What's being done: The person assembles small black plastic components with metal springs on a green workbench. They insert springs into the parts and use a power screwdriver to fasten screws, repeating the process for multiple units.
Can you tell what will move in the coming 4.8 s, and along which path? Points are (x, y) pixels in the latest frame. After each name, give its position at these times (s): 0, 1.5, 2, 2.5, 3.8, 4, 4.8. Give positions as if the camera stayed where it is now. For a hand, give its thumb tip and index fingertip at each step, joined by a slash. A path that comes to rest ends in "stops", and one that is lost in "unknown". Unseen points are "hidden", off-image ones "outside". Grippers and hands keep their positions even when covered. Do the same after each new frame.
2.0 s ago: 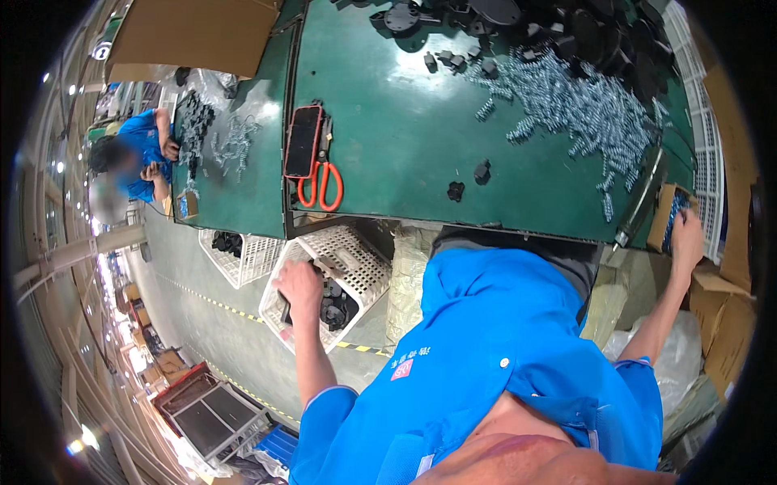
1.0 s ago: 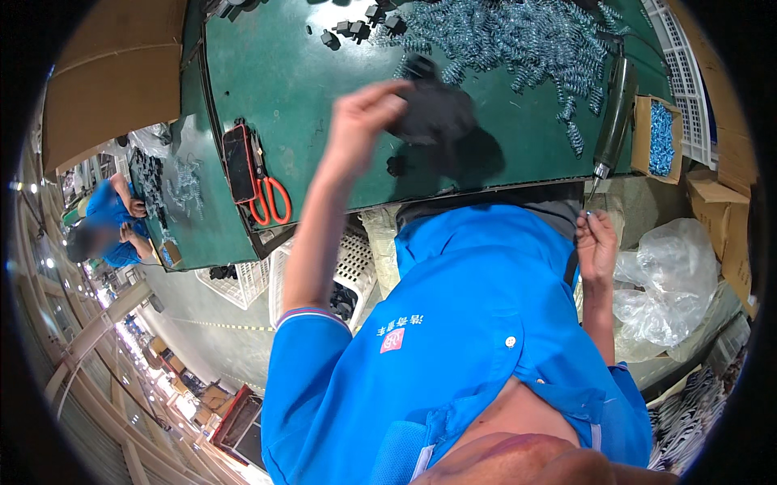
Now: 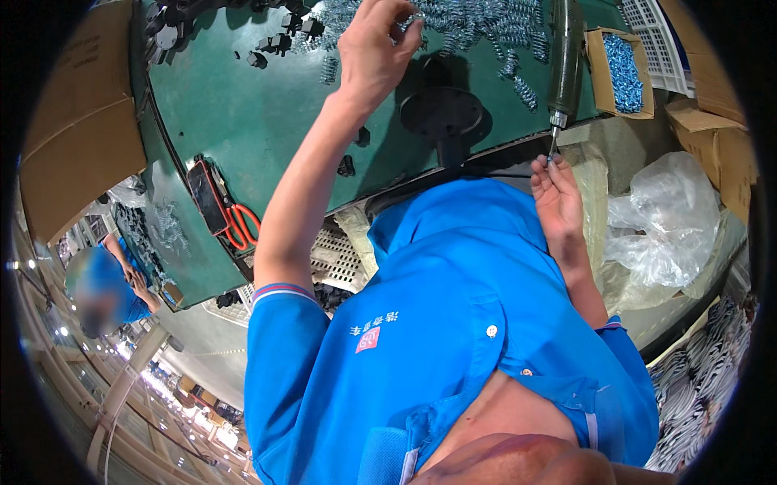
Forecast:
black round plastic housing: (441, 114) (441, 114) (442, 104) (450, 110) (456, 148) (456, 159) (450, 129)
small black plastic cap: (362, 137) (424, 125) (449, 116) (482, 136) (450, 101) (463, 106) (475, 105)
metal coil spring: (402, 27) (420, 73) (421, 72) (421, 71) hidden hidden hidden
left hand: (417, 28)/(414, 18) (412, 138)/(401, 119) (439, 127)/(425, 115) (459, 146)/(460, 126) (423, 122)/(440, 101) (431, 124)/(448, 104) (475, 121)/(468, 86)
right hand: (553, 165)/(553, 157) (441, 143)/(434, 122) (442, 135)/(439, 104) (481, 142)/(464, 121) (450, 113)/(453, 93) (461, 121)/(464, 100) (489, 113)/(481, 97)

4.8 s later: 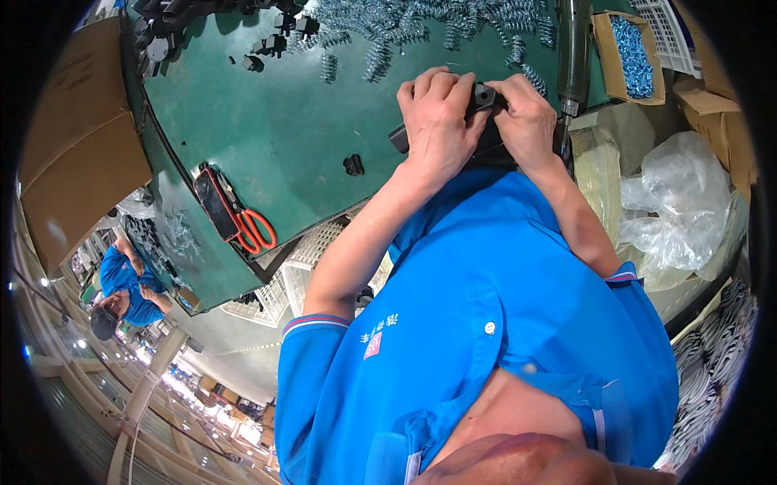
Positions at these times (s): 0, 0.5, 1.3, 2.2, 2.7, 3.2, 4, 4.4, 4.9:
black round plastic housing: (459, 121) (446, 119) (433, 119) (436, 115) (436, 115) (440, 121) (292, 217) hidden hidden
dark green power screwdriver: (574, 48) (574, 48) (617, 58) (565, 34) (562, 39) (567, 46) (569, 26) (571, 42) (571, 42)
small blue screw: hidden hidden (565, 161) (474, 96) (472, 95) hidden hidden hidden hidden
left hand: (485, 112)/(475, 77) (482, 112)/(475, 84) (472, 109)/(465, 84) (475, 106)/(466, 86) (477, 105)/(468, 87) (475, 108)/(470, 77) (309, 215)/(291, 206) (270, 178)/(246, 166) outside/(195, 1)
right hand: (498, 103)/(490, 87) (533, 95)/(539, 71) (612, 61)/(602, 28) (529, 24)/(524, 6) (520, 30)/(532, 3) (474, 91)/(471, 28) (585, 45)/(602, 23) (627, 45)/(633, 37) (629, 51)/(635, 55)

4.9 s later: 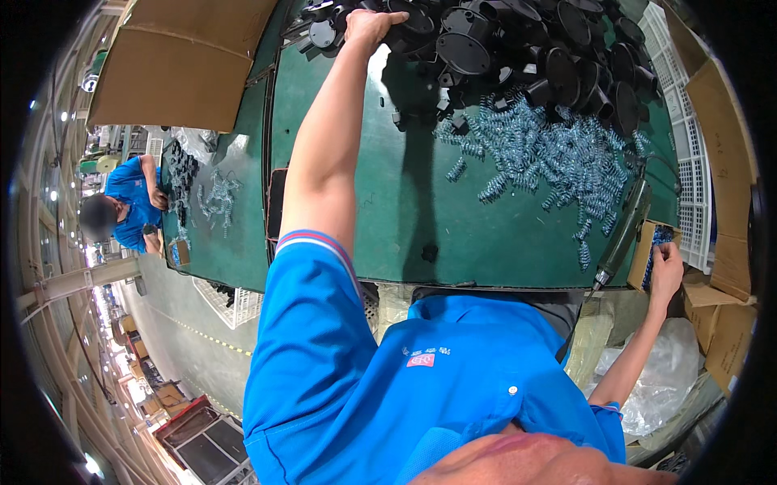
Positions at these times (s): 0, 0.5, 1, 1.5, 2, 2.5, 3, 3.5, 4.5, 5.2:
black round plastic housing: (410, 19) (467, 186) (540, 260) (540, 260) (540, 260) (540, 260) (540, 260) (540, 260) (556, 263) (541, 255)
metal coil spring: hidden hidden hidden hidden (466, 178) (488, 187) (505, 208) (538, 243) hidden (576, 243)
left hand: (399, 19)/(378, 20) (436, 189)/(445, 168) (499, 263)/(508, 239) (444, 141)/(443, 132) (464, 181)/(468, 170) (481, 189)/(491, 177) (506, 217)/(507, 206) (532, 257)/(535, 245) (574, 246)/(580, 240) (462, 129)/(454, 114)
right hand: (658, 247)/(661, 251) (657, 248)/(661, 248) (668, 262)/(668, 263) (582, 317)/(580, 314) (581, 307)/(579, 305) (577, 306)/(574, 304) (577, 305)/(576, 301) (540, 251)/(541, 242) (585, 243)/(585, 232) (570, 245)/(579, 237)

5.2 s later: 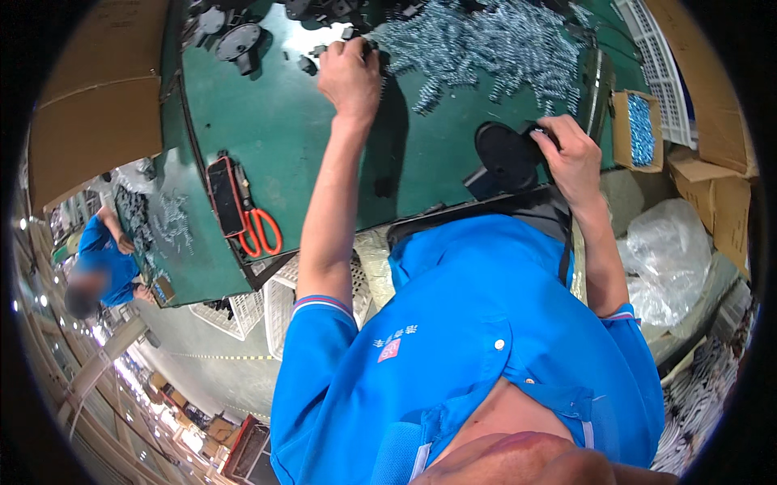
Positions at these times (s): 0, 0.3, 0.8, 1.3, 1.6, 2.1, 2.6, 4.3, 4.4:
black round plastic housing: (507, 155) (508, 156) (512, 157) (514, 159) (517, 167) (517, 173) (515, 188) (473, 164) (474, 164)
dark green power screwdriver: (595, 95) (595, 95) (595, 95) (595, 95) (595, 95) (595, 95) (595, 95) (588, 113) (590, 112)
small black plastic cap: (368, 50) (437, 89) (570, 147) (546, 136) (542, 141) (540, 133) (541, 161) hidden hidden
metal coil spring: (543, 131) (540, 132) (534, 135) (534, 132) (530, 132) (524, 132) hidden hidden hidden
left hand: (376, 52)/(363, 41) (441, 104)/(431, 80) (514, 157)/(508, 114) (520, 156)/(510, 120) (518, 158)/(509, 121) (502, 131)/(514, 131) (507, 160)/(514, 147) (502, 168)/(504, 144) (501, 168)/(504, 144)
right hand: (536, 135)/(543, 123) (530, 137)/(541, 114) (564, 154)/(571, 141) (544, 141)/(554, 133) (538, 145)/(549, 134) (538, 143)/(548, 130) (531, 165)/(543, 150) (593, 116)/(617, 95) (592, 115)/(617, 95)

